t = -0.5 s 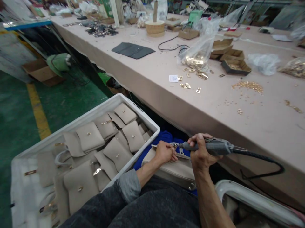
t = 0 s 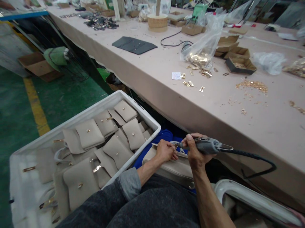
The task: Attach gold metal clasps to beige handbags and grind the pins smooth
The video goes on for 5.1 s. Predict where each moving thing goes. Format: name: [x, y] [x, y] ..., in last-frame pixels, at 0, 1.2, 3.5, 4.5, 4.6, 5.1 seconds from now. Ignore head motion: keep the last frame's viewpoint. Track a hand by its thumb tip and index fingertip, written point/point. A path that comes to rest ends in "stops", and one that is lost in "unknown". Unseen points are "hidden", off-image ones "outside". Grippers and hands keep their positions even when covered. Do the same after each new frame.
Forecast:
grey corded rotary tool: [202, 146] outside [281, 108] [284, 109] [284, 109] [286, 110]
beige handbag with gold clasp: [173, 165] [179, 160] [180, 157] stops
left hand: [175, 148]/[177, 152] [181, 146]/[176, 150] stops
right hand: [188, 135]/[192, 137] outside [293, 96]/[295, 102] [300, 94]/[295, 104] [301, 94]/[295, 104] [301, 96]/[298, 104]

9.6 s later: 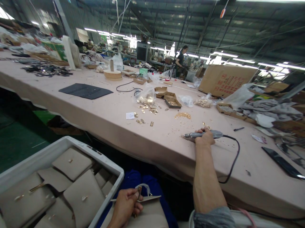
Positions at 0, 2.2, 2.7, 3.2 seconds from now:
grey corded rotary tool: [203, 135] [213, 140] [170, 180] [157, 184]
beige handbag with gold clasp: [144, 213] [139, 224] [140, 227] outside
right hand: [204, 127]/[207, 130] [211, 132]/[213, 134] [163, 168]/[167, 171] [147, 174]/[151, 176]

